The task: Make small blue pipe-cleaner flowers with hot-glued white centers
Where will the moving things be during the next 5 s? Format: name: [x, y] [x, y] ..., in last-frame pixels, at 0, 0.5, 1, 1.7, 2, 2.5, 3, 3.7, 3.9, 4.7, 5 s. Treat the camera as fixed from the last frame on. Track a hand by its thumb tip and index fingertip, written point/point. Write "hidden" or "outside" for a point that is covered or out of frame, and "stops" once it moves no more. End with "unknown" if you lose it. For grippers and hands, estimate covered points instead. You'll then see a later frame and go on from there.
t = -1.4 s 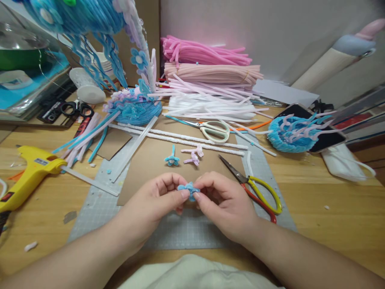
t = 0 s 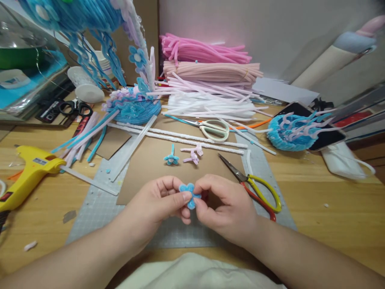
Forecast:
left hand: [198, 192]/[188, 197] [195, 189]/[188, 185] [194, 194]/[188, 191] [196, 196]/[183, 196] [194, 196]/[183, 197] [197, 201]/[185, 202] [195, 191]/[182, 191] [193, 191]/[186, 196] [192, 196]/[190, 209] [193, 191]/[187, 196] [193, 193]/[190, 196]
right hand: [197, 199]/[193, 198] [199, 195]/[190, 187] [196, 196]/[192, 193] [197, 199]/[190, 196] [196, 201]/[190, 204] [197, 203]/[191, 208] [192, 196]/[192, 194] [189, 196]/[193, 191] [189, 198]/[192, 194] [188, 193]/[193, 192] [189, 194]/[191, 194]

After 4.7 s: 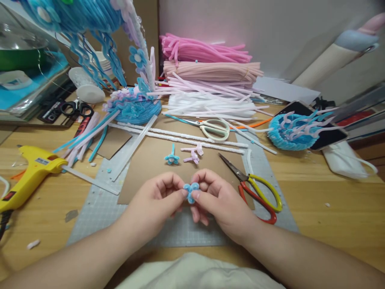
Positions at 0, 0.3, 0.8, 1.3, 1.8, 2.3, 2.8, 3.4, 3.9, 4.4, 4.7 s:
left hand: [193, 190]/[187, 196] [194, 193]/[190, 196] [197, 199]/[193, 202] [197, 199]/[193, 204] [195, 186]/[191, 191] [188, 198]/[185, 210] [192, 188]/[189, 201] [190, 197]/[190, 204] [192, 191]/[190, 200] [186, 199]/[179, 215] [186, 203]/[175, 222]
right hand: [189, 192]/[194, 191] [189, 194]/[191, 194] [189, 198]/[191, 198] [190, 197]/[193, 197] [191, 189]/[195, 187] [191, 199]/[189, 199] [190, 192]/[198, 185] [192, 200]/[193, 201] [190, 193]/[197, 194] [194, 198]/[197, 204] [197, 203]/[202, 212]

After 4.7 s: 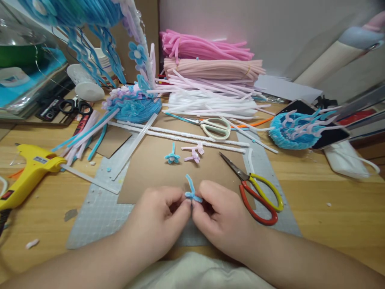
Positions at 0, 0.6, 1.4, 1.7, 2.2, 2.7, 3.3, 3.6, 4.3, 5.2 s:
left hand: [187, 203]/[176, 221] [192, 197]/[187, 207] [192, 188]/[186, 193] [194, 199]/[190, 200] [195, 197]/[189, 199] [192, 192]/[189, 208] [194, 184]/[189, 201] [198, 190]/[187, 202] [196, 187]/[185, 188] [194, 194]/[194, 200]
right hand: [198, 202]/[203, 212] [194, 196]/[197, 207] [191, 194]/[194, 204] [192, 201]/[196, 208] [190, 198]/[197, 207] [192, 192]/[196, 199] [191, 193]/[189, 199] [193, 194]/[189, 198] [187, 195]/[189, 201] [197, 198]/[197, 204]

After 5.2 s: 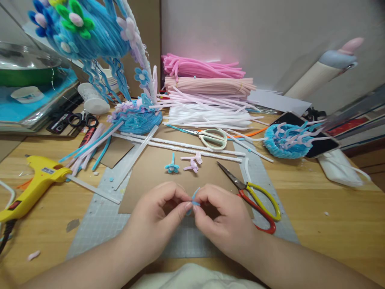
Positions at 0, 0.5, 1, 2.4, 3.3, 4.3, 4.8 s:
blue pipe-cleaner flower: [194, 203] [189, 198] [193, 196] [176, 195] [181, 196] stops
short white pipe cleaner: [247, 172] [247, 172] [247, 172] [251, 164] [213, 189] [206, 194] [207, 215]
left hand: [192, 203]/[192, 209] [192, 194]/[184, 195] [195, 197]/[186, 202] [184, 201]/[183, 187] [185, 213]/[195, 191] [179, 199]/[189, 186] [190, 216]/[186, 229]
right hand: [196, 207]/[195, 213] [202, 191]/[198, 196] [192, 195]/[199, 200] [258, 140]/[257, 152] [234, 199]/[232, 204] [216, 206]/[214, 209] [230, 216]/[223, 224]

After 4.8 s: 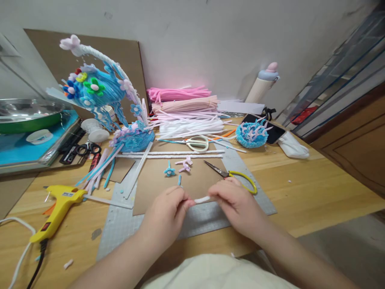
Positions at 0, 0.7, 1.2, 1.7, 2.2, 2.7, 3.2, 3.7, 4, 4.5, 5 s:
short white pipe cleaner: [203, 200] [206, 207] [210, 200] [203, 179] [199, 203] [196, 205] [195, 204] [195, 209] [195, 202] [197, 203] [197, 208]
left hand: [189, 199]/[188, 209] [197, 207]/[204, 210] [195, 204]/[195, 210] [186, 192]/[187, 197] [201, 201]/[196, 209] [200, 203]/[193, 210] [198, 204]/[191, 209] [189, 209]/[194, 216] [187, 208]/[193, 213] [190, 211]/[195, 220] [188, 211]/[194, 219]
right hand: [216, 193]/[212, 199] [215, 205]/[212, 212] [223, 209]/[219, 194] [228, 221]/[226, 229] [208, 201]/[202, 204] [206, 203]/[200, 206] [205, 200]/[199, 203] [201, 213]/[199, 222] [200, 200]/[198, 209] [203, 201]/[199, 209] [202, 212]/[202, 222]

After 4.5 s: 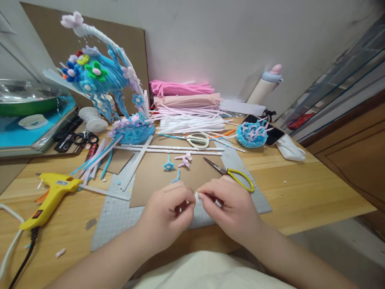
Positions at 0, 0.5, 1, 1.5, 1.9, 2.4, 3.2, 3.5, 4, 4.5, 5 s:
short white pipe cleaner: [197, 197] [196, 202] [193, 197] [198, 203] [192, 193] [192, 195] [199, 200] [199, 196] [207, 225] [206, 228] [205, 228]
left hand: [189, 205]/[194, 213] [187, 205]/[192, 213] [188, 199]/[192, 204] [192, 208]/[195, 216] [191, 194]/[190, 199] [189, 195]/[190, 200] [194, 208]/[200, 208] [197, 216]/[201, 214] [204, 226]/[211, 227] [200, 226]/[207, 229] [199, 224]/[202, 228]
right hand: [203, 195]/[199, 203] [202, 206]/[201, 215] [197, 206]/[200, 218] [200, 200]/[200, 207] [197, 203]/[196, 217] [192, 199]/[187, 207] [205, 206]/[202, 213] [203, 212]/[205, 214] [210, 226]/[205, 232] [210, 231]/[211, 238] [208, 230]/[208, 233]

